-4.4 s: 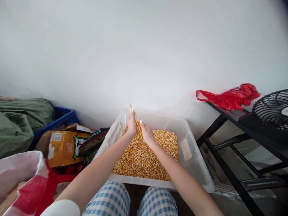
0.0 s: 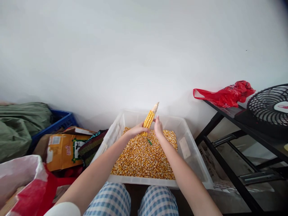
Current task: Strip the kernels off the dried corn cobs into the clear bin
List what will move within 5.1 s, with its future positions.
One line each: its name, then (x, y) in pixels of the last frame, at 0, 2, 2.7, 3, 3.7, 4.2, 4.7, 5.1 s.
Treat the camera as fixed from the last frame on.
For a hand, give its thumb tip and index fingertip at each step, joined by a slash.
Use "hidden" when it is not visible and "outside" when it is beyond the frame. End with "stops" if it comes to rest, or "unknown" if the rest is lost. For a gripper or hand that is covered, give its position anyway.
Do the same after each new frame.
dried yellow corn cob: (150, 119) (161, 127) (159, 128) (161, 126) (160, 127) (159, 126) (159, 128) (160, 128)
left hand: (149, 131)/(152, 123) (156, 141)/(155, 133) (151, 138)/(150, 133) (158, 140)/(156, 137) (154, 138)/(152, 133) (158, 138)/(154, 134) (151, 139)/(150, 133) (157, 142)/(157, 140)
right hand: (158, 116)/(150, 120) (177, 115)/(168, 117) unknown

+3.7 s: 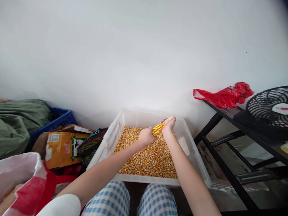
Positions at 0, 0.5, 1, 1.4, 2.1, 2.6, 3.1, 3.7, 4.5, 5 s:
dried yellow corn cob: (161, 126) (160, 125) (159, 128) (161, 128) (159, 128) (157, 131) (157, 126) (160, 126) (158, 124) (159, 124)
left hand: (154, 137)/(152, 132) (158, 137)/(154, 133) (151, 138)/(151, 132) (158, 141)/(158, 139) (155, 141)/(152, 135) (159, 139)/(160, 141) (152, 139)/(152, 132) (157, 139)/(154, 133) (156, 137)/(152, 132) (155, 138)/(151, 132)
right hand: (175, 118)/(168, 119) (174, 114)/(168, 118) (173, 120)/(168, 121) (175, 116)/(167, 119) (173, 117)/(165, 120) (170, 113)/(163, 117) (170, 117)/(165, 118) (168, 113)/(163, 118) (167, 116)/(160, 117) (169, 117)/(161, 118)

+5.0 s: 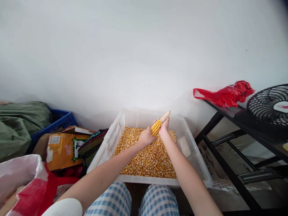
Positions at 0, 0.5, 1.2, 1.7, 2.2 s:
left hand: (155, 139)/(152, 133) (160, 139)/(157, 134) (155, 139)/(153, 134) (160, 138)/(156, 133) (156, 139)/(156, 138)

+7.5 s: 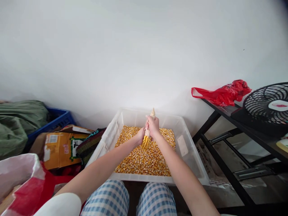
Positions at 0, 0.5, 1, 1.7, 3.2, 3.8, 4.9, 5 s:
dried yellow corn cob: (148, 130) (150, 128) (146, 127) (152, 122) (153, 123) (152, 123) stops
left hand: (150, 126)/(155, 131) (150, 119)/(153, 130) (149, 119)/(150, 124) (161, 125)/(152, 117) (162, 125)/(156, 118) (156, 121)/(155, 121) (164, 129)/(157, 120) (164, 128)/(157, 120)
right hand: (148, 116)/(149, 122) (174, 110)/(166, 107) (182, 104)/(171, 97) (177, 104)/(164, 99) (176, 105)/(163, 99) stops

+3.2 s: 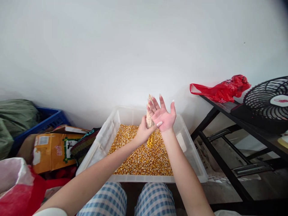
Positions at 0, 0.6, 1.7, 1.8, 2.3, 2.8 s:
dried yellow corn cob: (150, 121) (150, 122) (151, 123) (151, 123) (149, 123) (141, 124)
left hand: (159, 124)/(153, 117) (154, 119)/(152, 119) (162, 127)/(154, 119) (162, 127)/(154, 118) (152, 119)/(152, 118) (137, 112)/(148, 120)
right hand: (175, 102)/(161, 96) (174, 102)/(161, 97) (172, 102)/(159, 98) (172, 103)/(160, 98) (170, 103)/(159, 100) (167, 111)/(161, 113)

